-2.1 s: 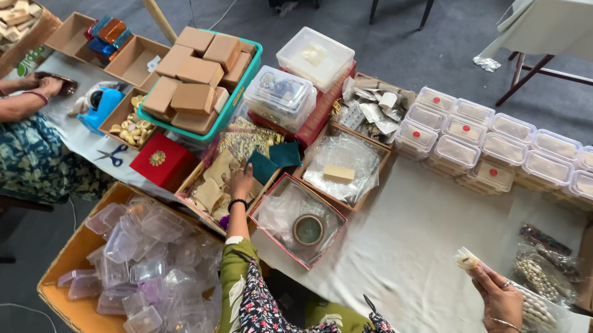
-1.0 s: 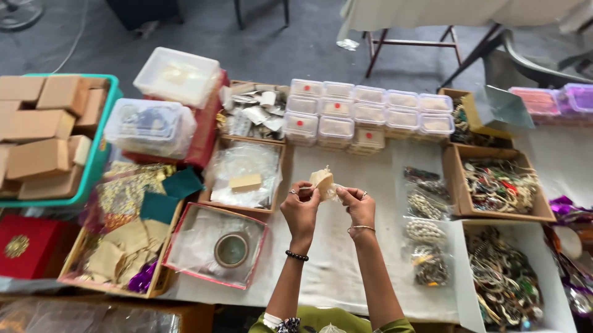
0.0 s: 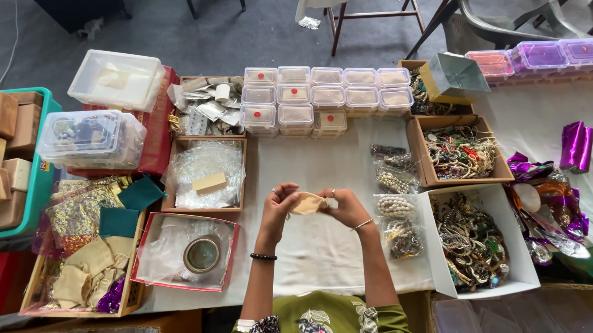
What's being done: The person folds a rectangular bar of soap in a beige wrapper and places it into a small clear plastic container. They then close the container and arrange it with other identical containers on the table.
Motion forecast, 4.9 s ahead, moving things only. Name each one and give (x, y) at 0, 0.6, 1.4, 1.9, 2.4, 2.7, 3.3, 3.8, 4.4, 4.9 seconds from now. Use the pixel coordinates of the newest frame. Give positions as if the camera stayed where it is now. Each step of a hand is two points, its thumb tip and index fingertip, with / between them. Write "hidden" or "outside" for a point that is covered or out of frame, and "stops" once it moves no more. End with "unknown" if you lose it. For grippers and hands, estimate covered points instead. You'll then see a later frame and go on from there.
beige cloth pouch: (308, 203) (326, 213) (314, 206) (316, 217) (337, 223) (337, 223) (322, 204) (323, 210) (325, 204) (326, 204)
left hand: (296, 193)/(296, 186) (310, 212)/(318, 205) (308, 208)/(308, 195) (289, 204)/(307, 203) (320, 210)/(327, 209) (309, 202)/(327, 200) (303, 220)/(302, 217) (305, 224)/(308, 222) (321, 232)/(325, 214) (318, 214)/(321, 201)
right hand: (317, 211)/(314, 197) (334, 204)/(332, 199) (325, 211)/(320, 199) (326, 224)/(320, 188) (341, 205)/(335, 197) (346, 211)/(336, 207) (336, 223)/(333, 219) (343, 224)/(338, 222) (330, 230)/(329, 223) (334, 213)/(331, 207)

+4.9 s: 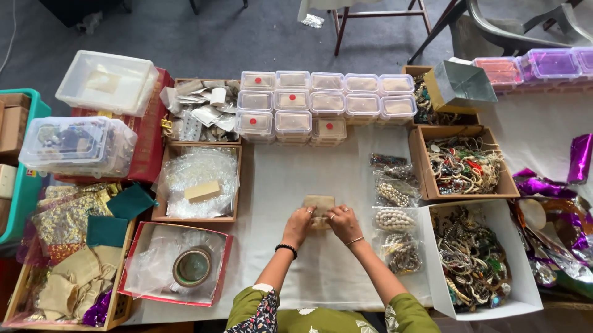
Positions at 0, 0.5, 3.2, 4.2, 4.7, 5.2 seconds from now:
beige cloth pouch: (320, 210) (321, 211) (328, 208) (333, 209) (326, 207) (345, 207)
small clear container with red dot: hidden hidden outside outside outside (148, 291)
left hand: (311, 219)/(314, 207) (311, 226)/(314, 219) outside outside outside (163, 300)/(156, 309)
right hand: (327, 220)/(324, 214) (334, 223)/(331, 219) (329, 207)/(339, 208) (334, 211)/(343, 208) (335, 202)/(339, 201) (358, 204)/(361, 198)

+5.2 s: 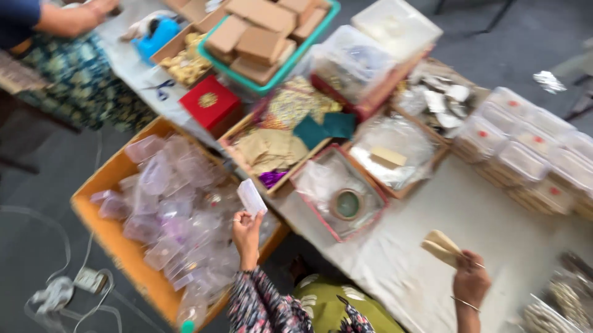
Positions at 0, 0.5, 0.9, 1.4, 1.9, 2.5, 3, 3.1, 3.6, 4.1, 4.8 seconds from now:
beige cloth pouch: (443, 249) (423, 292) (429, 277) (454, 253) (443, 255) hidden hidden hidden hidden hidden hidden
small clear container with red dot: (251, 198) (411, 236) (408, 235) (443, 253) (443, 251) (432, 243) (424, 234) (421, 233) (414, 228) (427, 226) (425, 226)
left hand: (261, 212)/(251, 215) (411, 265)/(390, 251) (408, 262)/(395, 232) (441, 281)/(438, 251) (440, 246)/(441, 240) (430, 240)/(427, 221) (416, 218)/(427, 220) (415, 217)/(420, 214) (408, 210)/(407, 206) (415, 224)/(430, 207) (415, 226)/(420, 212)
right hand: (460, 256)/(465, 252) (435, 288)/(423, 259) (449, 284)/(448, 269) (462, 274)/(470, 264) (459, 291)/(458, 275) (459, 275)/(452, 253) (420, 251)/(431, 241) (416, 250)/(429, 238) (412, 245)/(420, 236) (427, 238)/(435, 223) (429, 239)/(435, 223)

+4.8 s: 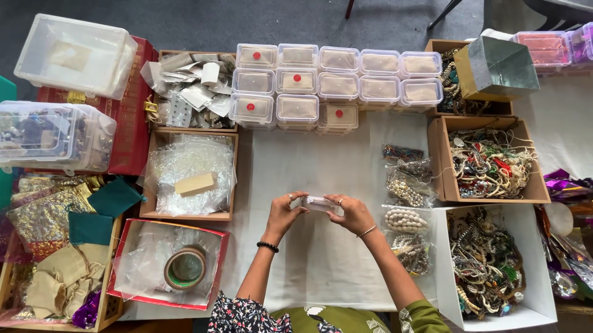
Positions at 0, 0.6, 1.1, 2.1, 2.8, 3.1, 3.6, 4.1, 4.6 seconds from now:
small clear container with beige pouch: (297, 108) (297, 108) (297, 108) (297, 108) (297, 108) (296, 106) (296, 143) (272, 200) (272, 202)
small clear container with beige pouch: hidden hidden hidden hidden hidden hidden (296, 111) (294, 112) (332, 171)
left hand: (309, 210)/(307, 193) (308, 202)/(311, 186) (313, 214)/(311, 197) (312, 218)/(314, 202) (307, 167)/(307, 164) (292, 107)/(288, 116) (288, 153)/(289, 156) (268, 206)/(266, 208) (269, 207)/(267, 209)
right hand: (328, 214)/(325, 196) (333, 203)/(326, 187) (334, 220)/(325, 206) (329, 215)/(329, 202) (329, 207)/(327, 196) (331, 232)/(330, 216) (328, 240)/(323, 224) (297, 134)/(297, 117) (331, 188)/(334, 185)

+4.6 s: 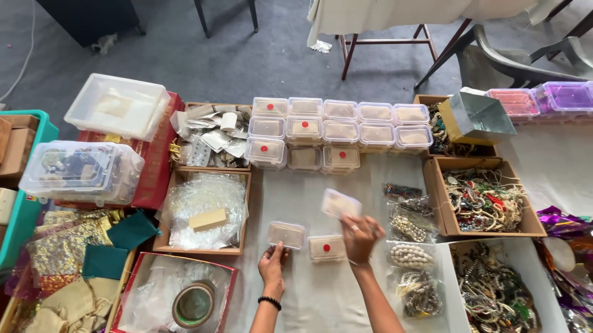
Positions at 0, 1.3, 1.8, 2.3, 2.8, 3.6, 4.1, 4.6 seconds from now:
small clear container with beige pouch: (286, 235) (305, 152) hidden hidden hidden hidden hidden hidden
small clear container with beige pouch: (341, 205) (338, 193) (301, 147) stops
small clear container with beige pouch: (267, 128) (267, 128) (267, 128) (269, 125) (271, 110) (315, 157) (305, 133) (266, 126)
small clear container with beige pouch: hidden hidden hidden hidden hidden (273, 133) (256, 100) (230, 122)
left hand: (281, 243)/(279, 245) (257, 182)/(239, 172) (265, 158)/(244, 137) (258, 126)/(250, 129) (248, 108)/(244, 101) (261, 125)/(255, 126) (242, 96)/(244, 96) (210, 125)/(217, 130)
right hand: (341, 221)/(344, 218) (341, 208)/(342, 201) (301, 159)/(301, 151) (304, 158)/(303, 156) (299, 160)/(304, 152) (324, 157)/(325, 153) (313, 133)/(321, 122) (267, 120)/(277, 111)

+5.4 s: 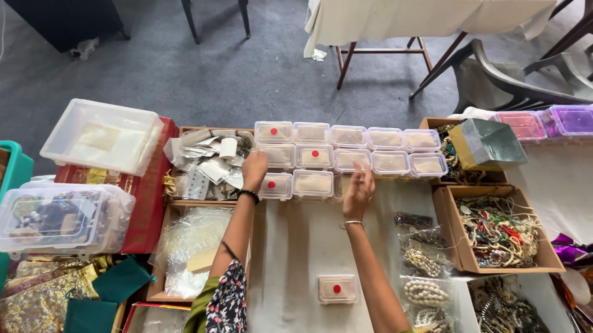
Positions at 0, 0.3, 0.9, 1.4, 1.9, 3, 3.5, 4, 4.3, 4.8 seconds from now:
small clear container with red dot: (336, 289) (336, 289) (336, 289) (336, 289) (336, 289) (330, 265) (324, 264) stops
small clear container with red dot: (345, 187) (345, 187) (345, 187) (353, 187) (353, 185) hidden (389, 280) stops
small clear container with red dot: hidden hidden hidden hidden hidden (345, 189) (362, 247) (357, 252) stops
small clear container with beige pouch: (389, 163) (389, 163) (389, 163) (389, 163) (389, 163) (389, 163) (389, 163) (390, 164) (384, 194) (343, 204)
small clear container with beige pouch: (351, 159) (351, 159) (351, 159) (351, 159) (351, 159) (351, 159) (351, 159) (351, 159) (350, 170) (349, 185)
left hand: (262, 149)/(259, 154) (290, 174)/(260, 148) (302, 206)/(295, 160) (306, 197)/(309, 168) (314, 207)/(313, 172) (325, 268)/(327, 249) (317, 268)/(320, 247) stops
right hand: (354, 173)/(359, 162) (392, 190)/(390, 196) (385, 191)/(378, 200) (357, 179)/(363, 175) (356, 204)/(360, 186) (352, 208)/(356, 196) (370, 263)/(371, 251) (390, 182)/(396, 167) (386, 204)/(388, 203) (347, 213)/(352, 200)

